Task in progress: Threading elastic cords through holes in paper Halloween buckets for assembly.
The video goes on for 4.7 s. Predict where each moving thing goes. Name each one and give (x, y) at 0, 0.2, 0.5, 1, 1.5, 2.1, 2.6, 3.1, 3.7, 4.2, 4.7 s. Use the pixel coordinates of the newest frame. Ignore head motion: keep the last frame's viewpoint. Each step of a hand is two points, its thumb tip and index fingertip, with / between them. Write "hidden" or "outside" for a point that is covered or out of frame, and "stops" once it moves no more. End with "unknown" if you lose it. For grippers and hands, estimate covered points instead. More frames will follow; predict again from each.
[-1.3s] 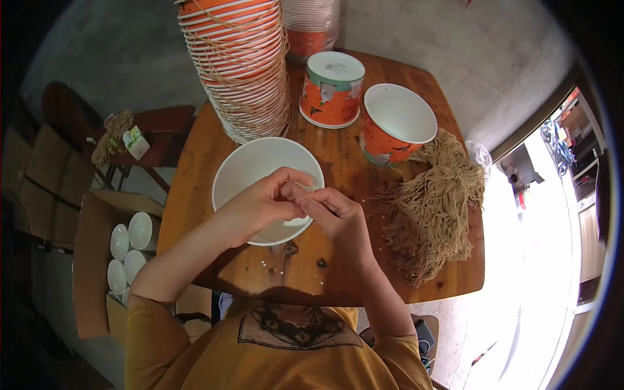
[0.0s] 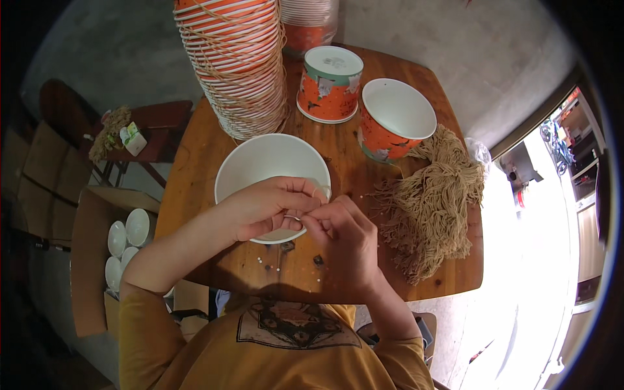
thin tan elastic cord: (295, 217) (306, 214) (327, 195) (320, 202) (317, 208) (319, 206) (328, 208) (333, 198) (333, 203) (333, 206) (336, 210)
left hand: (315, 200)/(320, 201) (312, 202)/(316, 196) (311, 209)/(312, 193) (309, 209)/(313, 189) (306, 207)/(310, 192) (307, 208)/(313, 192) (319, 217)/(322, 210) (321, 205)/(320, 194) (324, 208)/(335, 169) stops
right hand: (308, 221)/(316, 216) (323, 212)/(326, 206) (341, 200)/(345, 185) (333, 201)/(335, 198) (327, 208)/(330, 203) (328, 207)/(333, 204) (333, 206)/(335, 202) (341, 213)/(350, 196) (342, 204)/(345, 196) (341, 202)/(343, 205) (347, 206)/(352, 199)

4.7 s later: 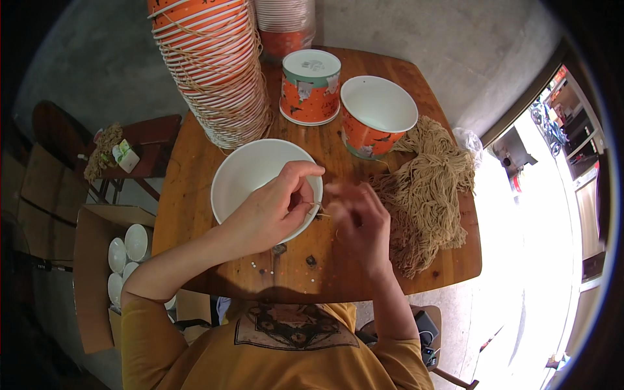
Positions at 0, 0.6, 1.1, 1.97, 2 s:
left hand: (307, 207)/(318, 173) (298, 203)/(305, 173) (303, 209)/(308, 193) (315, 205)/(319, 200) (315, 206)/(320, 201)
right hand: (332, 205)/(337, 197) (347, 201)/(350, 200) (322, 204)/(328, 198) (318, 189)/(320, 187) (316, 187)/(317, 187)

